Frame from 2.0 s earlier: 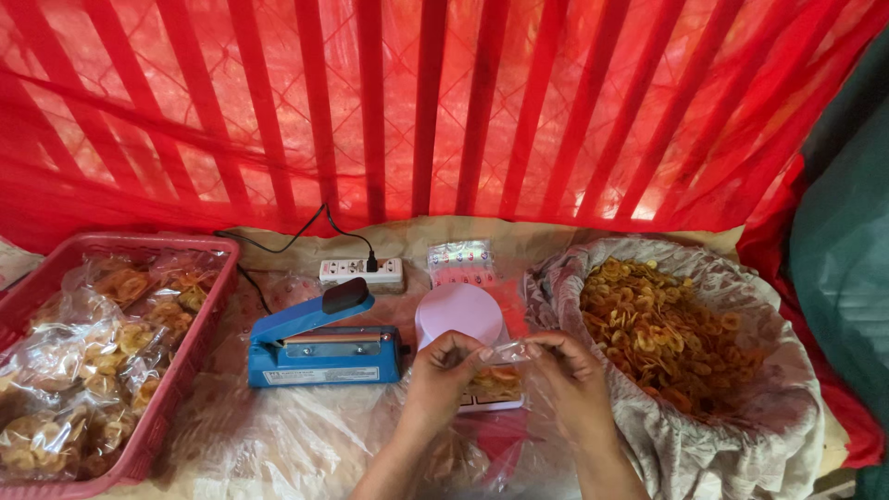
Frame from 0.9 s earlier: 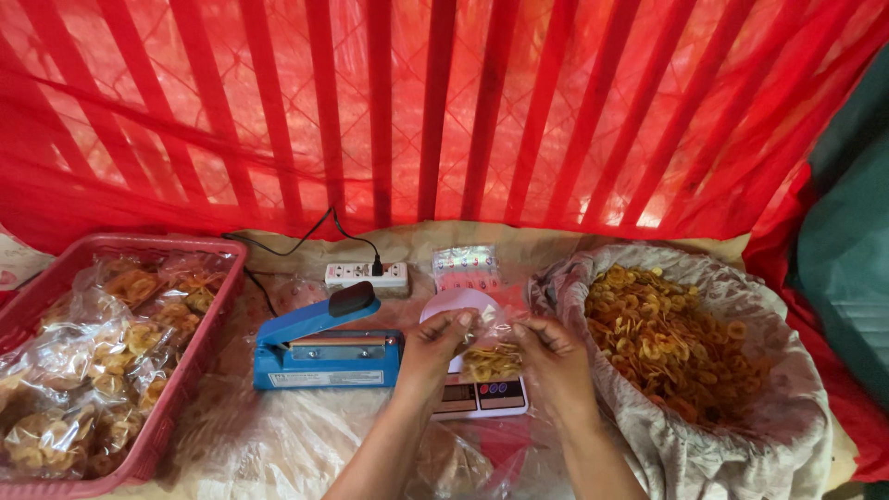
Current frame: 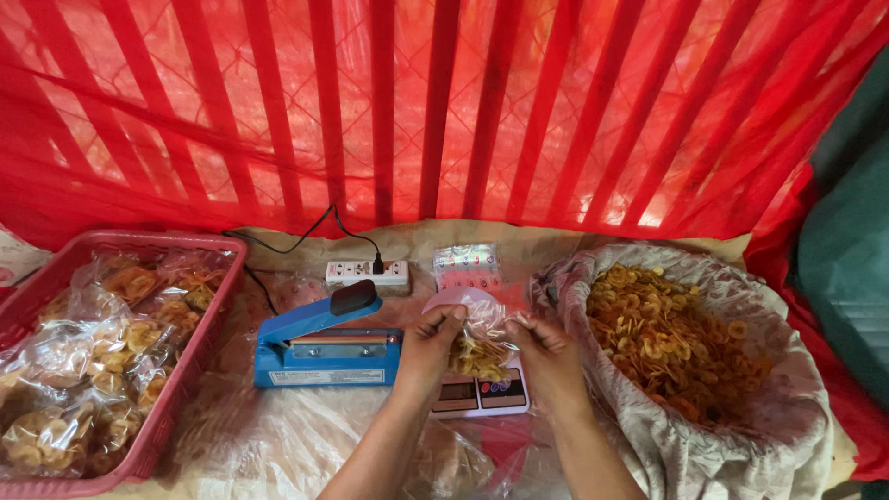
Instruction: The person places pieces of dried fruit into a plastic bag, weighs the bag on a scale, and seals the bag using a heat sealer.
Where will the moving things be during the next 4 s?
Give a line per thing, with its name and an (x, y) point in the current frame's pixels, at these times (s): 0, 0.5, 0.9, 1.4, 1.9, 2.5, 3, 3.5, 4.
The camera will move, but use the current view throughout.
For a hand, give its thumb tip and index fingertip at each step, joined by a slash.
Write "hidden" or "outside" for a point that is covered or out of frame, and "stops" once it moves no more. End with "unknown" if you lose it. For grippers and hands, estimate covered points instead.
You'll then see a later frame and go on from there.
clear plastic bag of dried fruit: (482, 346) (504, 350) (517, 338) (519, 347) (506, 337) (500, 337) (506, 344) (504, 355) (512, 361)
left hand: (458, 313)/(470, 320) (516, 367)/(481, 308) (505, 340)/(518, 323) (499, 340)/(515, 337) (484, 345)/(496, 327) (474, 360)/(486, 323) (480, 357)/(493, 336) (483, 352)/(498, 339) (486, 352)/(504, 355)
right hand: (511, 326)/(506, 318) (505, 316)/(501, 316) (530, 305)/(530, 291) (534, 332)/(534, 317) (529, 305)/(527, 296) (530, 306)/(527, 299) (528, 299)/(526, 298) (497, 333)/(513, 327) (533, 306)/(528, 305)

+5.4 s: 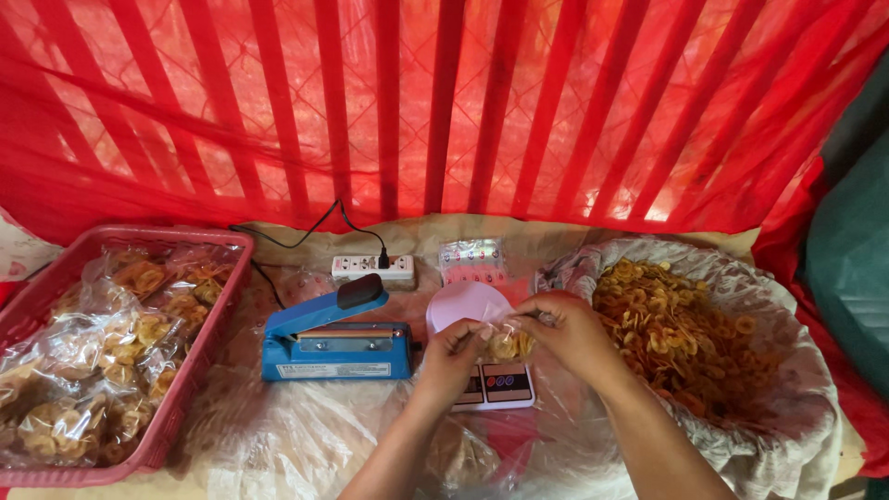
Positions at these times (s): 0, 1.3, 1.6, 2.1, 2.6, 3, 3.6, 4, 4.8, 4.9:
clear plastic bag of dried fruit: (507, 340) (486, 323) (492, 313) (493, 333) (510, 337) (494, 351) (490, 357) (481, 359) (405, 342) (395, 340)
left hand: (488, 332)/(496, 330) (470, 308)/(471, 306) (462, 297)/(472, 299) (452, 316)/(456, 298) (451, 323)/(459, 307) (470, 329)/(482, 330) (460, 331)/(472, 335) (449, 329)/(458, 329) (345, 353)/(359, 351) (333, 358)/(348, 355)
right hand: (518, 324)/(518, 313) (507, 306)/(504, 304) (526, 298)/(522, 299) (519, 315)/(514, 308) (536, 317)/(528, 310) (511, 341)/(510, 318) (512, 336)/(507, 324) (503, 332)/(496, 325) (427, 281)/(423, 273) (402, 294)/(391, 279)

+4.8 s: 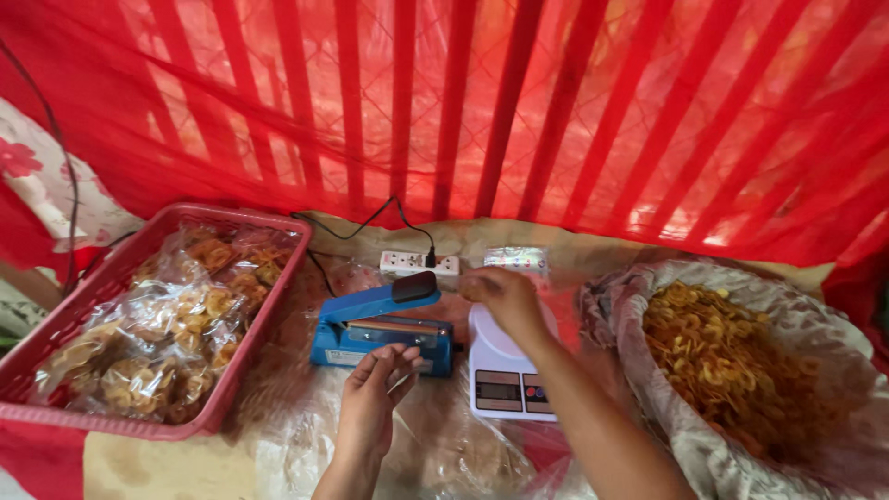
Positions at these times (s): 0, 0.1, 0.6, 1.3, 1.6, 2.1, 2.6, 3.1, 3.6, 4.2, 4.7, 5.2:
clear plastic bag of dried fruit: (444, 347) (435, 344) (391, 329) (388, 333) (392, 330) stops
left hand: (386, 352)/(398, 351) (373, 356)/(388, 354) (382, 334)/(395, 339) (382, 337)/(397, 340) (383, 338)/(399, 343) (385, 338)/(400, 343) (384, 335)/(400, 341) (385, 336)/(400, 342) (385, 339)/(400, 345) (388, 334)/(400, 347) (414, 340)/(421, 348) (400, 335)/(408, 348)
right hand: (470, 288)/(467, 280) (444, 299)/(435, 283) (416, 340)/(400, 325) (426, 348)/(409, 337) (428, 347)/(413, 319) (423, 351)/(413, 314) (436, 347)/(424, 310) (426, 313)/(416, 287) (435, 326)/(424, 301) stops

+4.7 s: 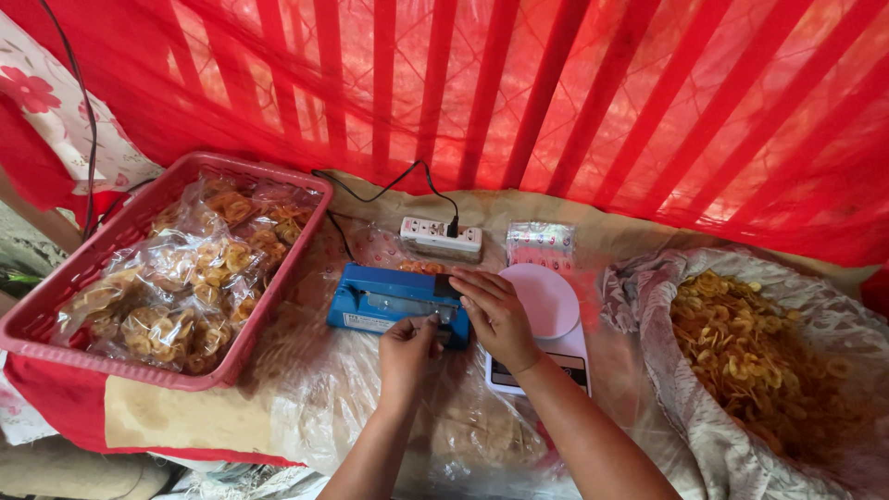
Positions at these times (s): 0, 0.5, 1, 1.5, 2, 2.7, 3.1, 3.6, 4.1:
left hand: (432, 317)/(439, 325) (418, 311)/(425, 324) (417, 308)/(423, 324) (413, 300)/(419, 314) (414, 307)/(421, 321) stops
right hand: (463, 299)/(452, 280) (461, 301)/(453, 281) (455, 299)/(449, 274) (438, 278)/(428, 257) (448, 302)/(436, 276) (451, 306)/(444, 282) stops

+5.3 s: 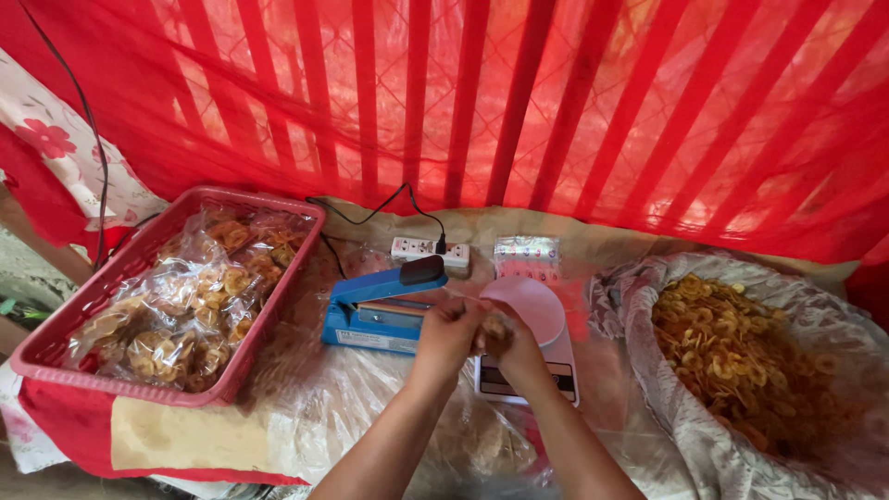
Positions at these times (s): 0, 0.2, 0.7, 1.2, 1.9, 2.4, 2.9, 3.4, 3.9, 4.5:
clear plastic bag of dried fruit: (490, 328) (492, 351) (488, 377) (493, 378) (250, 238) (231, 271) stops
empty clear plastic bag: hidden hidden hidden hidden hidden hidden hidden (594, 296) (536, 321) (530, 337)
left hand: (483, 304)/(485, 320) (464, 312)/(460, 301) (457, 346)/(474, 357) (483, 370)/(491, 360) (223, 237)/(236, 233) (160, 243)/(138, 233) (362, 297)/(366, 283) (502, 341)/(509, 327) (520, 316)/(521, 321) (538, 347)/(505, 300)
right hand: (481, 325)/(476, 306) (492, 362)/(485, 342) (493, 383)/(482, 365) (500, 377)/(492, 362) (496, 388)/(482, 365) (514, 383)/(499, 363) (588, 314)/(587, 288) (589, 303)/(587, 290) (601, 322)/(561, 322) (549, 351)/(550, 329)

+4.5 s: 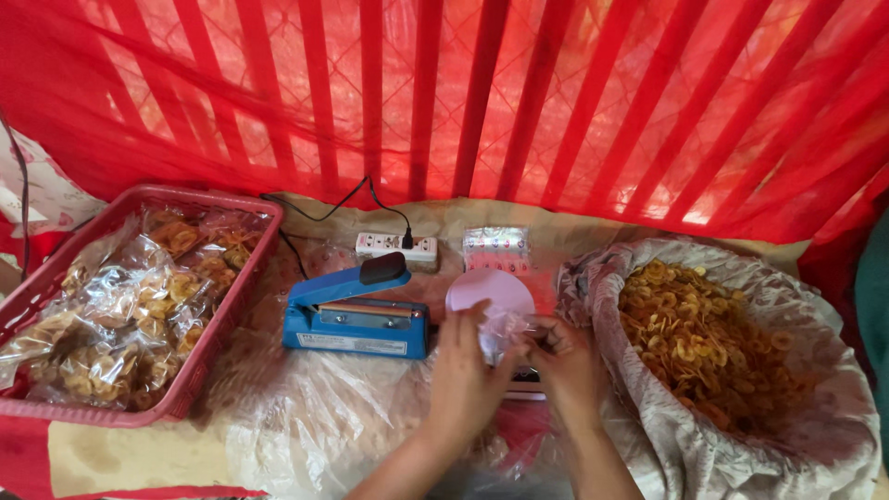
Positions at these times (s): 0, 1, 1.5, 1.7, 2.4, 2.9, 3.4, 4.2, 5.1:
empty clear plastic bag: (506, 331) (534, 308) (523, 295) (525, 296) (520, 305) stops
left hand: (514, 342)/(479, 297) (518, 332)/(531, 321) (506, 295)/(521, 278) (515, 300)/(529, 282) (497, 304)/(515, 285) (490, 309)/(508, 291) (494, 314)/(511, 297) (487, 315)/(505, 299) (494, 312)/(511, 296)
right hand: (524, 343)/(525, 321) (550, 327)/(540, 297) (673, 355)/(701, 320) (667, 356)/(676, 324) (741, 345)/(745, 334) (740, 325)/(751, 320) (720, 342)/(730, 336) (742, 333)/(741, 310) (698, 352)/(707, 326)

